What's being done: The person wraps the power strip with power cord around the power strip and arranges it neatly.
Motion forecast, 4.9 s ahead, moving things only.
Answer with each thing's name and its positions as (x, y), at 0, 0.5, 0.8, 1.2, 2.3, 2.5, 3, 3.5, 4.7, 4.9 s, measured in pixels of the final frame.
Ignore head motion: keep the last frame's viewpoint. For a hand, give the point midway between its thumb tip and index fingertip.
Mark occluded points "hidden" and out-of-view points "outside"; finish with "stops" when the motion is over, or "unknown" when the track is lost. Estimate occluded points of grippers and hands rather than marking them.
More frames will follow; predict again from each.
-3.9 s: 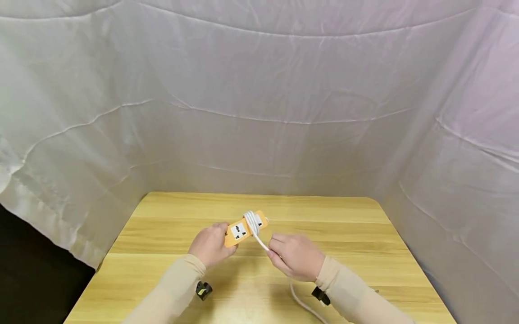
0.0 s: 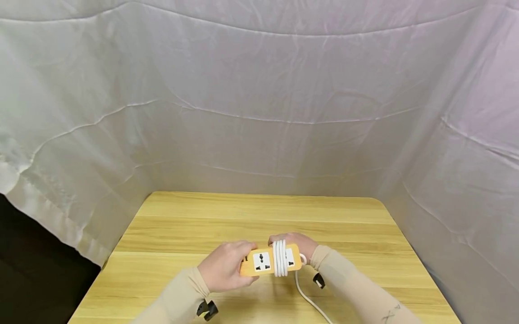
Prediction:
orange power strip with white cord: (270, 260) (273, 267) (274, 272) (275, 274) (270, 265) (271, 262) (266, 255) (262, 248) (254, 233) (254, 230)
left hand: (260, 263) (262, 269) (263, 272) (263, 275) (256, 275) (256, 272) (252, 266) (250, 257) (243, 244) (243, 242)
right hand: (273, 253) (277, 247) (276, 247) (276, 244) (280, 241) (281, 239) (280, 241) (275, 240) (272, 251) (272, 252)

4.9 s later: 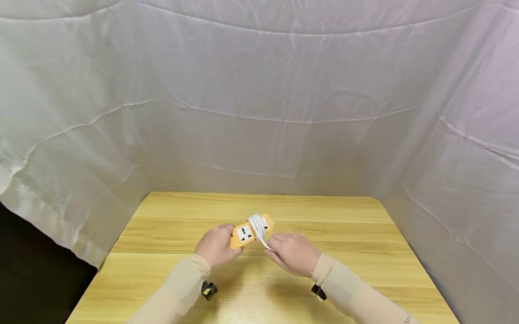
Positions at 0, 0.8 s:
right hand: (270, 252) (268, 264)

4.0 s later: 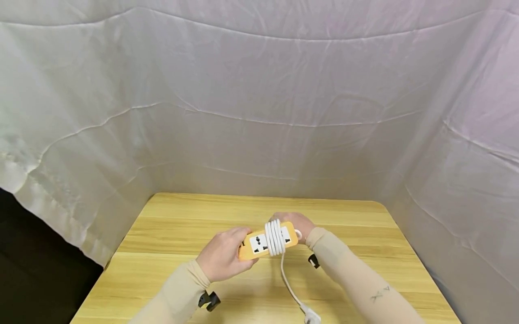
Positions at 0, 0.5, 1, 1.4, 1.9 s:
orange power strip with white cord: (268, 241) (270, 246) (276, 253) (279, 260) hidden
left hand: (257, 247) (258, 251) (262, 256) (264, 261) unknown
right hand: (273, 230) (275, 220) stops

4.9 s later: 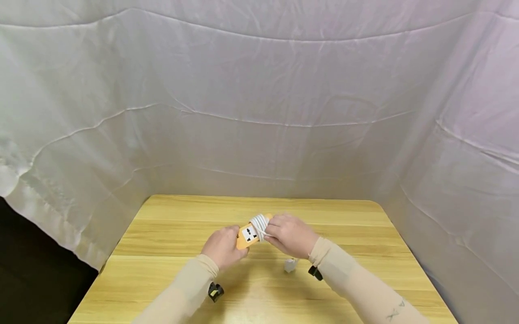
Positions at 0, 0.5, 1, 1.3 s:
right hand: (268, 238) (266, 245) (268, 255) unknown

